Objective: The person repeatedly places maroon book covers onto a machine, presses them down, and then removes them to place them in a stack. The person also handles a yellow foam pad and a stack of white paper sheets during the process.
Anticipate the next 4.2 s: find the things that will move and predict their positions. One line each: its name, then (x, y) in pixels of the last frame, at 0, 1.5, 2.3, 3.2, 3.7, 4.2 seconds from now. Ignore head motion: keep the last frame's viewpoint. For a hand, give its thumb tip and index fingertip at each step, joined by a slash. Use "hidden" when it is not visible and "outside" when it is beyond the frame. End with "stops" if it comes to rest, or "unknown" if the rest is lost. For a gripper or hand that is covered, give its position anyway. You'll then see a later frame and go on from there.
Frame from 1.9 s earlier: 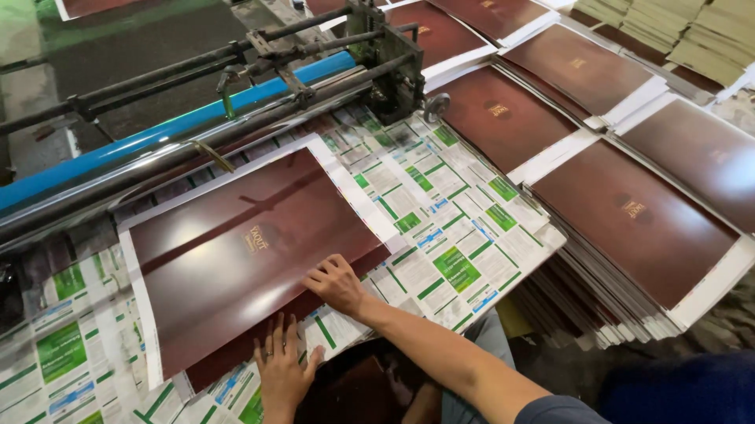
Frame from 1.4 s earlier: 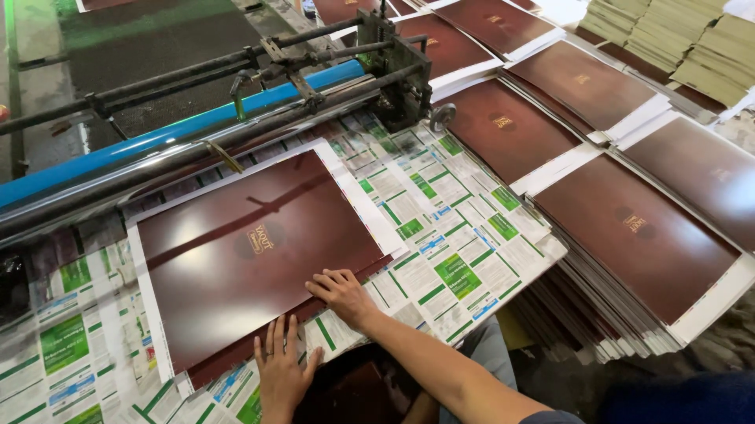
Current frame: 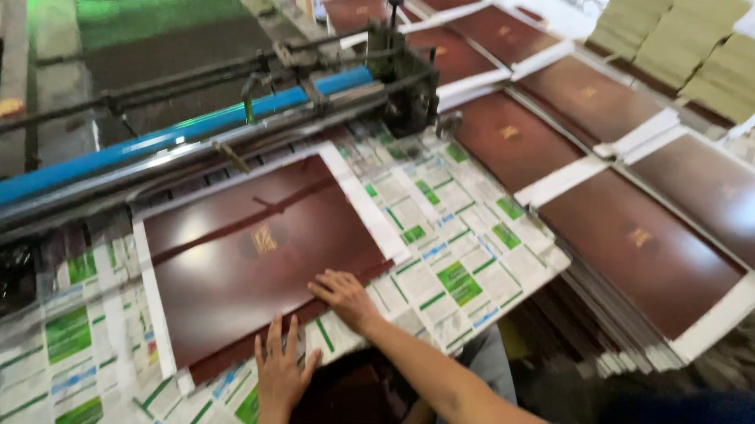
maroon book cover sheet: (263, 241) (250, 241) (224, 188) (166, 123) stops
maroon book cover sheet: hidden hidden (268, 249) (266, 262) (258, 238) (250, 215)
left hand: (317, 356)/(291, 324) (314, 348)/(285, 317) (311, 344)/(288, 316) (279, 336)/(275, 322) (288, 334)/(283, 317) (283, 331)/(276, 315)
right hand: (327, 297)/(312, 286) (311, 315)/(307, 279) (293, 281)/(289, 243) (319, 305)/(295, 301) (318, 290)/(296, 273) (292, 289)/(286, 257)

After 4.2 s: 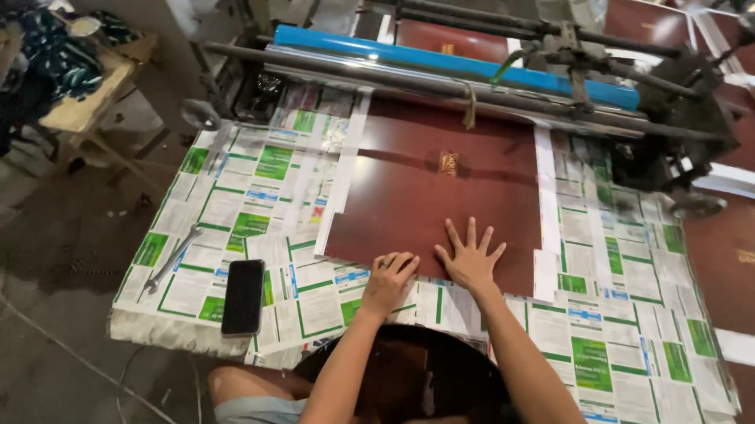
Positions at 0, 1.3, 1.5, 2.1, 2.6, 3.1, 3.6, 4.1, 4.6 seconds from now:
maroon book cover sheet: (448, 164) (442, 36) (442, 36) (442, 36) (442, 36) (442, 36) (442, 36) hidden hidden
maroon book cover sheet: hidden (443, 177) (446, 171) (444, 163) (442, 146) (440, 38) stops
maroon book cover sheet: hidden hidden hidden hidden hidden (435, 194) (447, 180) (443, 173) (448, 137)
left hand: (412, 275)/(416, 259) (414, 273)/(421, 254) (414, 269)/(420, 250) (406, 268)/(417, 249) (411, 267)/(416, 253) (411, 259)/(417, 249) (421, 273)/(423, 254) (404, 270)/(415, 250) (404, 263)/(413, 242)
right hand: (436, 247)/(449, 218) (442, 266)/(448, 236) (435, 266)/(447, 235) (435, 254)/(448, 224) (437, 233)/(449, 203) (445, 279)/(443, 238) (482, 256)/(465, 222) (433, 258)/(446, 229) (434, 216)/(448, 188)

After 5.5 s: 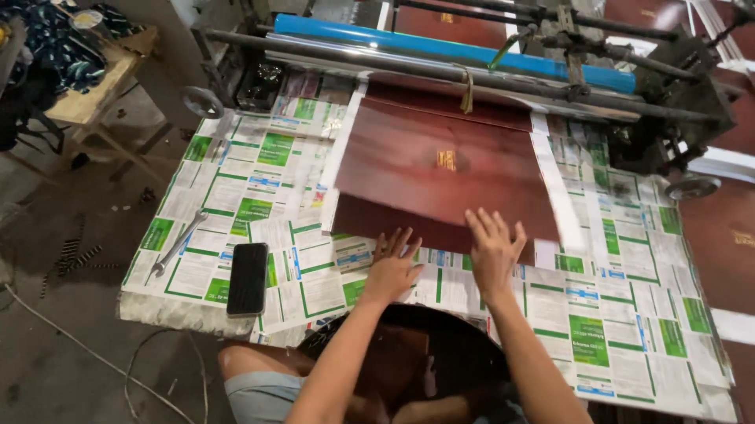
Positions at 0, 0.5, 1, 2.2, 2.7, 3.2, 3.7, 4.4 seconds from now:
maroon book cover sheet: (446, 160) (446, 159) (444, 145) (462, 37) stops
maroon book cover sheet: hidden hidden hidden (453, 172) (454, 172) (454, 143) (466, 119) (490, 36)
left hand: (422, 267)/(419, 237) (419, 265)/(421, 241) (400, 250)/(402, 230) (426, 268)/(429, 246) (421, 266)/(425, 247) (419, 265)/(424, 246) (417, 256)/(415, 232) (408, 240)/(409, 231)
right hand: (480, 237)/(470, 211) (436, 252)/(451, 222) (439, 236)/(454, 206) (481, 226)/(470, 210) (438, 260)/(453, 228) (439, 229)/(456, 200) (441, 232)/(460, 203) (460, 278)/(474, 239)

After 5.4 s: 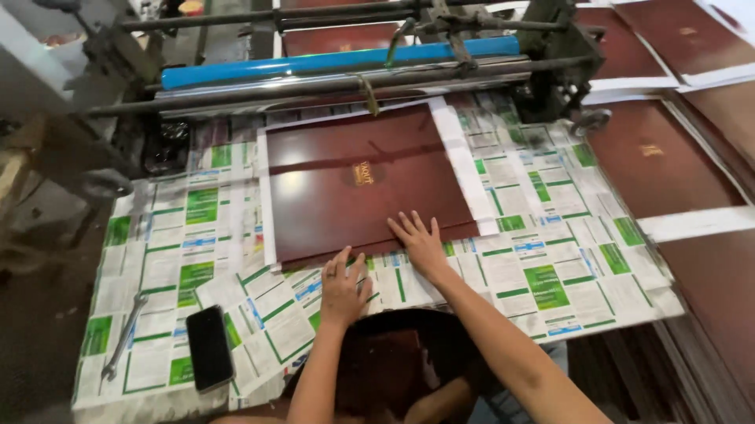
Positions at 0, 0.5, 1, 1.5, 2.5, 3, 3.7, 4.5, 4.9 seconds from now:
maroon book cover sheet: (363, 174) (381, 165) (357, 152) (375, 118) (368, 33) stops
maroon book cover sheet: hidden hidden hidden (375, 188) (383, 168) (371, 178) (369, 169) (369, 177) (363, 185)
left hand: (367, 280)/(360, 256) (373, 276)/(367, 251) (366, 280)/(358, 256) (366, 276)/(363, 251) (365, 267)/(359, 244) (365, 278)/(359, 257) (349, 270)/(331, 251) (345, 266)/(344, 239) (337, 268)/(339, 247)
right hand: (411, 240)/(390, 220) (394, 258)/(402, 224) (380, 241)/(388, 209) (376, 220)/(389, 188) (416, 223)/(403, 206) (398, 258)/(398, 230) (403, 267)/(406, 233) (407, 250)/(410, 220) (412, 256)/(407, 229)

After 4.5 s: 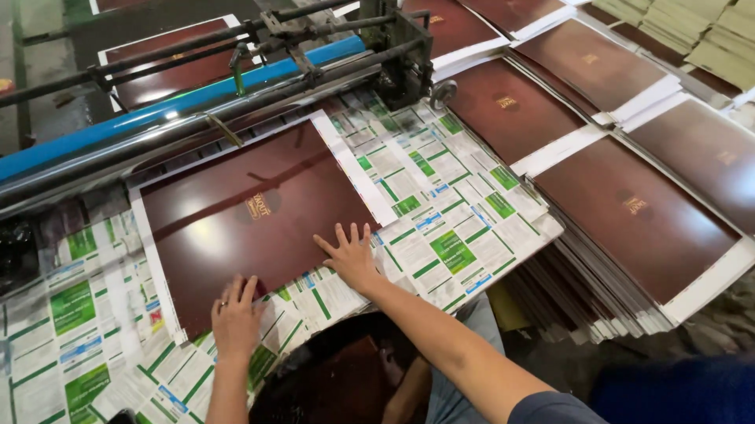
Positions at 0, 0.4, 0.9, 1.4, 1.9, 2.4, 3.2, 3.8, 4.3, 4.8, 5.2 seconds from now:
maroon book cover sheet: (257, 207) (254, 217) (245, 210) (232, 186) (211, 156) (181, 150) hidden hidden hidden hidden hidden
maroon book cover sheet: hidden hidden hidden hidden (257, 215) (239, 205) (224, 191) (212, 169) (193, 148) hidden hidden
maroon book cover sheet: hidden hidden hidden hidden hidden hidden hidden (269, 234) (243, 208) (240, 197) (241, 198)
left hand: (262, 304)/(252, 277) (255, 309)/(250, 287) (258, 291)/(249, 276) (275, 296)/(261, 276) (259, 291)/(249, 275) (263, 297)/(260, 279) (266, 300)/(250, 282) (261, 297)/(254, 283) (243, 298)/(241, 278) (282, 297)/(267, 278) (283, 299)/(268, 280)
right hand: (322, 265)/(314, 235) (329, 269)/(315, 244) (304, 271)/(291, 244) (278, 256)/(273, 225) (271, 250)/(268, 216) (300, 234)/(281, 226) (289, 270)/(282, 236) (274, 243)/(270, 211) (324, 240)/(289, 232) (307, 277)/(299, 244) (302, 274)/(298, 240)

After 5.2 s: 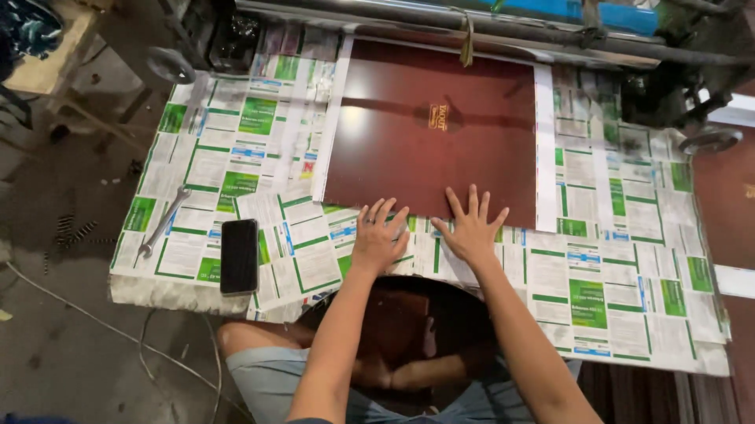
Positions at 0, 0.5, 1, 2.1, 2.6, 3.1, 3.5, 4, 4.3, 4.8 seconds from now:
maroon book cover sheet: (439, 117) (436, 91) (441, 50) (441, 50) (441, 50) (441, 50) hidden hidden hidden hidden
maroon book cover sheet: hidden hidden (434, 139) (440, 116) (441, 81) outside stops
maroon book cover sheet: hidden hidden hidden hidden hidden (436, 133) (436, 133) (430, 134) (435, 130) (446, 117)
left hand: (406, 231)/(406, 206) (404, 232)/(398, 203) (402, 225)/(402, 203) (408, 238)/(399, 204) (408, 236)/(398, 203) (404, 234)/(400, 205) (405, 234)/(404, 208) (397, 214)/(404, 193) (391, 200)/(402, 188) (406, 215)/(407, 193)
right hand: (434, 219)/(450, 186) (431, 198)/(449, 165) (431, 229)/(444, 183) (433, 211)/(449, 180) (432, 180)/(450, 149) (419, 218)/(438, 178) (442, 236)/(455, 207) (443, 234)/(466, 203) (445, 231)/(468, 200) (481, 177)/(474, 160)

